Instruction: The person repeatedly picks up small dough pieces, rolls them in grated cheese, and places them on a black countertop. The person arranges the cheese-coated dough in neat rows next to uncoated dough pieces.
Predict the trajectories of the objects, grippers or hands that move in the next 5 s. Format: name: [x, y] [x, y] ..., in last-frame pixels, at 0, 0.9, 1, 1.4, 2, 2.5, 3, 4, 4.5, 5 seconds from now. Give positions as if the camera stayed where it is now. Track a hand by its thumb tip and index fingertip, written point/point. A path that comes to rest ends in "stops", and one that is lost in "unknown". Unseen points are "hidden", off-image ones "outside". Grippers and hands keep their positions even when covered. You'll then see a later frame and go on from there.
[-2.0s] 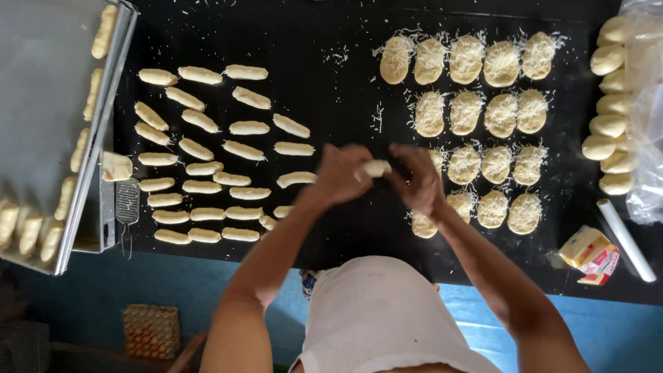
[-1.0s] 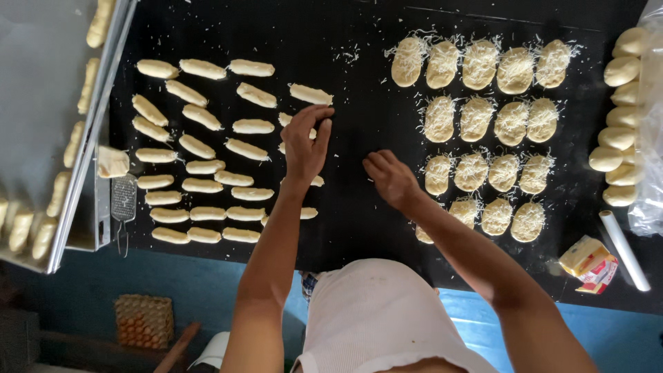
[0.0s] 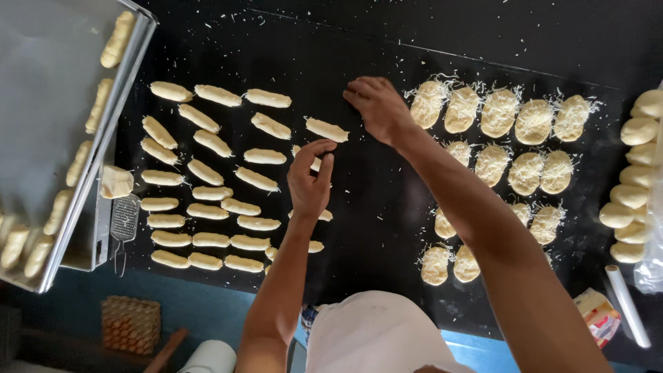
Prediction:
dough piece with grated cheese: [427, 104] [427, 104] [427, 104] [427, 104] [427, 104] [427, 104] [427, 104] [435, 100] [429, 112] [425, 123]
left hand: [329, 153]/[334, 145] [323, 166]/[327, 157] [323, 166]/[327, 157] [337, 164]/[341, 156] [379, 159]/[387, 152] [376, 161]/[382, 154] [390, 158]/[396, 150] [432, 113]/[433, 111] [413, 148]/[422, 145] [415, 174]/[410, 169]
right hand: [362, 106]/[343, 92] [400, 102]/[404, 94] [398, 101]/[400, 90] [404, 99]/[399, 98] [409, 103]/[407, 91] [433, 91]/[429, 93] [445, 97]/[442, 86] [428, 126]/[441, 112] [436, 153]/[431, 146] [421, 187]/[419, 177]

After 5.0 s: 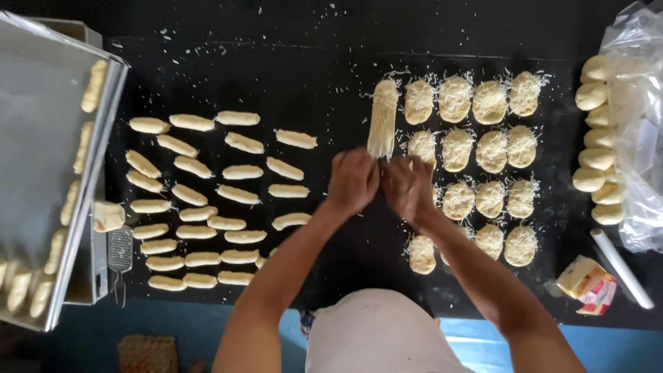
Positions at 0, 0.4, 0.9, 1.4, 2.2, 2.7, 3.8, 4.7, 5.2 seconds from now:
dough piece with grated cheese: [382, 119] [382, 121] [383, 125] [381, 133] [381, 148] [380, 181] [377, 195] [303, 117] [303, 117]
left hand: [377, 167]/[372, 163] [380, 87]/[384, 78] [372, 120]/[380, 114] [373, 119]/[379, 116] [378, 134]/[377, 129] [378, 190]/[378, 169] [371, 203]/[371, 186] [394, 268]/[397, 260] [417, 279]/[419, 272]
right hand: [387, 178]/[384, 170] [396, 82]/[386, 63] [397, 121]/[386, 116] [391, 118]/[386, 119] [390, 134]/[384, 127] [382, 187]/[377, 158] [379, 203]/[372, 172] [464, 277]/[465, 274] [456, 300]/[456, 296]

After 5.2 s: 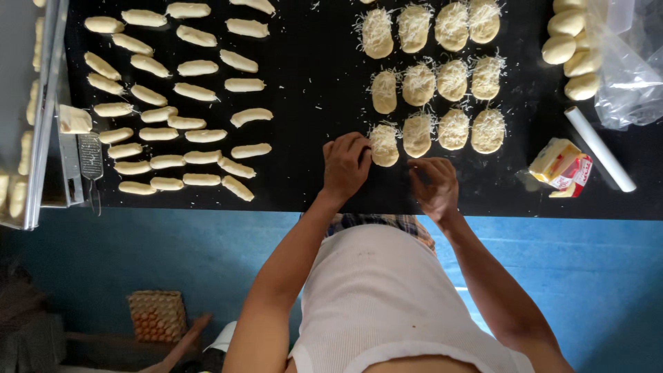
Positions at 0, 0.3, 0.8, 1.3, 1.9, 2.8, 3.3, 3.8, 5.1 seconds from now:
dough piece with grated cheese: [383, 145] [383, 145] [382, 143] [384, 153] [384, 158] [383, 159] [383, 158] [383, 162] [377, 182]
left hand: [368, 150]/[370, 144] [386, 168]/[385, 161] [386, 162]/[384, 156] [377, 184]/[381, 178] [383, 209]/[384, 191] [367, 137]/[367, 135] [374, 134]/[375, 118] [375, 152]/[379, 142] [329, 164]/[336, 158]
right hand: [409, 171]/[408, 164] [396, 170]/[401, 161] [393, 161]/[391, 156] [398, 182]/[395, 179] [396, 206]/[385, 190] [395, 130]/[395, 130] [388, 140]/[389, 123] [395, 147]/[385, 144] [360, 164]/[363, 148]

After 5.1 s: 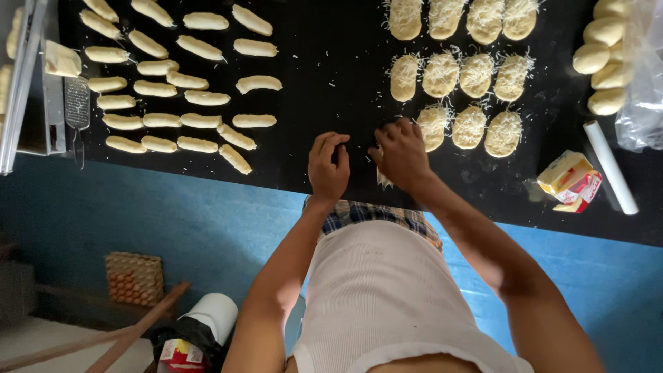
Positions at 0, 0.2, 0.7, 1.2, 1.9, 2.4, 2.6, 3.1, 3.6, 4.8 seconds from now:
dough piece with grated cheese: [383, 172] [387, 167] [398, 152] [390, 161] [389, 171] [391, 188] [385, 177] [365, 151] [331, 173] [283, 159]
left hand: [340, 146]/[349, 140] [341, 152]/[349, 147] [336, 154]/[342, 149] [366, 158]/[370, 153] [384, 162]/[388, 150] [384, 193]/[391, 180] [378, 186]/[386, 156] [355, 150]/[364, 139] [326, 182]/[322, 145] [384, 97]/[381, 92]
right hand: [370, 150]/[376, 134] [373, 150]/[370, 146] [368, 158]/[363, 161] [395, 163]/[392, 167] [399, 162]/[393, 160] [396, 192]/[393, 170] [389, 183]/[390, 146] [365, 152]/[362, 123] [327, 182]/[322, 138] [428, 126]/[426, 118]

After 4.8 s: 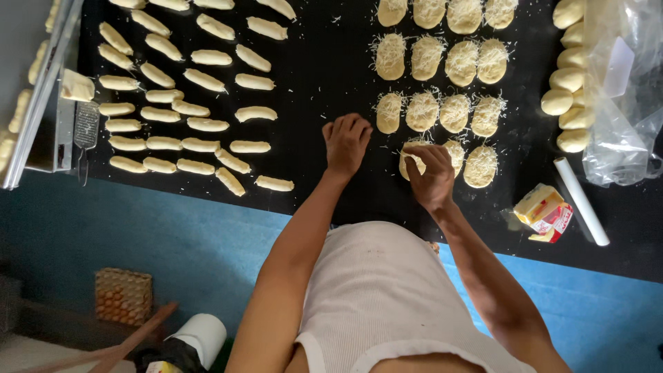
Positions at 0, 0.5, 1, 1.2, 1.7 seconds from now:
left hand: [370, 129]/[367, 125] [383, 112]/[392, 114] [372, 139]/[378, 136] [376, 164]/[383, 146] [380, 128]/[381, 117]
right hand: [408, 158]/[405, 151] [391, 133]/[397, 119] [395, 143]/[391, 138] [388, 167]/[385, 148] [403, 126]/[402, 130]

